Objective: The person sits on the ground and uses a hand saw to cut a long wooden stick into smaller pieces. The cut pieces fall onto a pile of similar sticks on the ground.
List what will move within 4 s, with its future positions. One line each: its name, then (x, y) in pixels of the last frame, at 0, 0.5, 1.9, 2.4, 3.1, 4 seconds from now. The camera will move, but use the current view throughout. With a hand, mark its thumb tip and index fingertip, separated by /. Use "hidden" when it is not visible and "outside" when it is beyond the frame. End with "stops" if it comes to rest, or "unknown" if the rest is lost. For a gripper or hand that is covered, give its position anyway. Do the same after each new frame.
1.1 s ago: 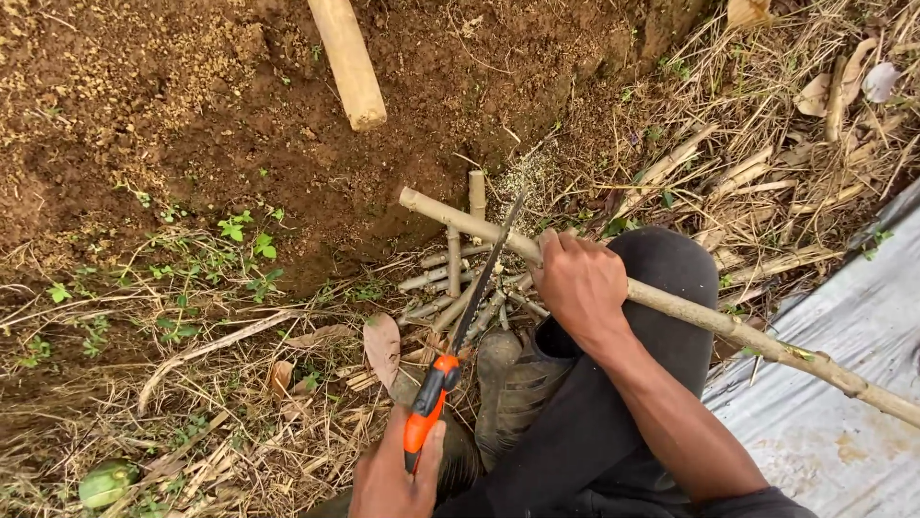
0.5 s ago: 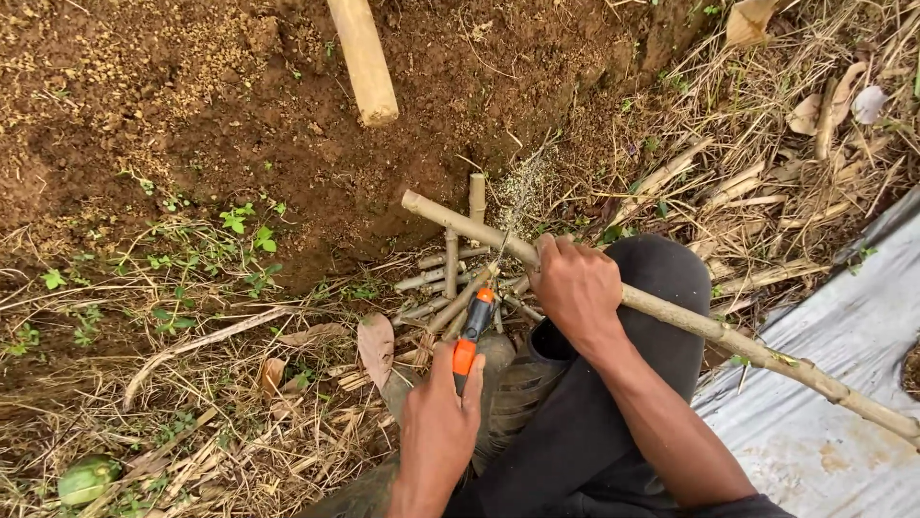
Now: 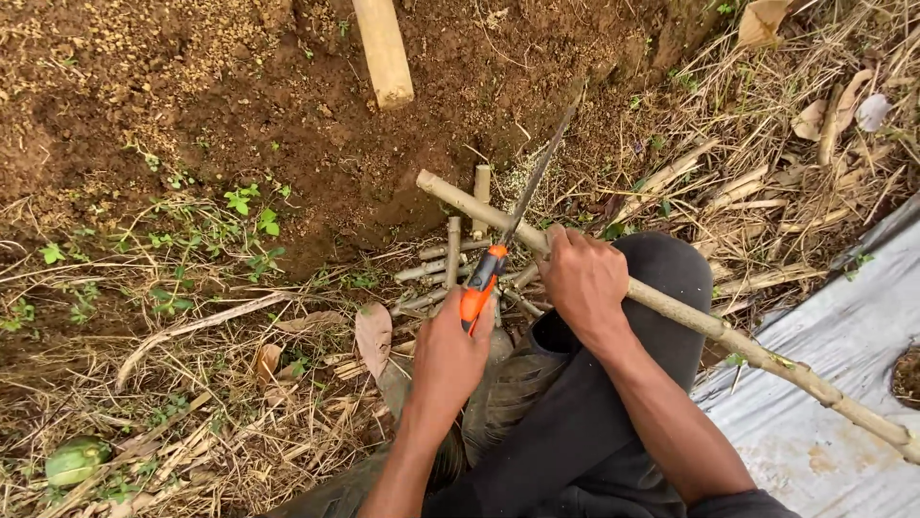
hand saw with orange and black handle: (502, 245) (500, 248) (509, 243) (512, 275) (533, 253) (485, 343)
long wooden stick: (668, 308) (679, 312) (727, 337) (713, 322) (705, 320) (697, 314)
left hand: (486, 314)/(477, 318) (491, 313)/(476, 322) (500, 307)/(489, 318) (502, 340)/(479, 354) (517, 317)/(499, 325) (474, 404)/(457, 416)
right hand: (543, 252)/(554, 247) (542, 258)/(562, 255) (547, 243)/(560, 248) (561, 257)/(585, 251) (579, 255)/(590, 255) (577, 265)/(586, 257)

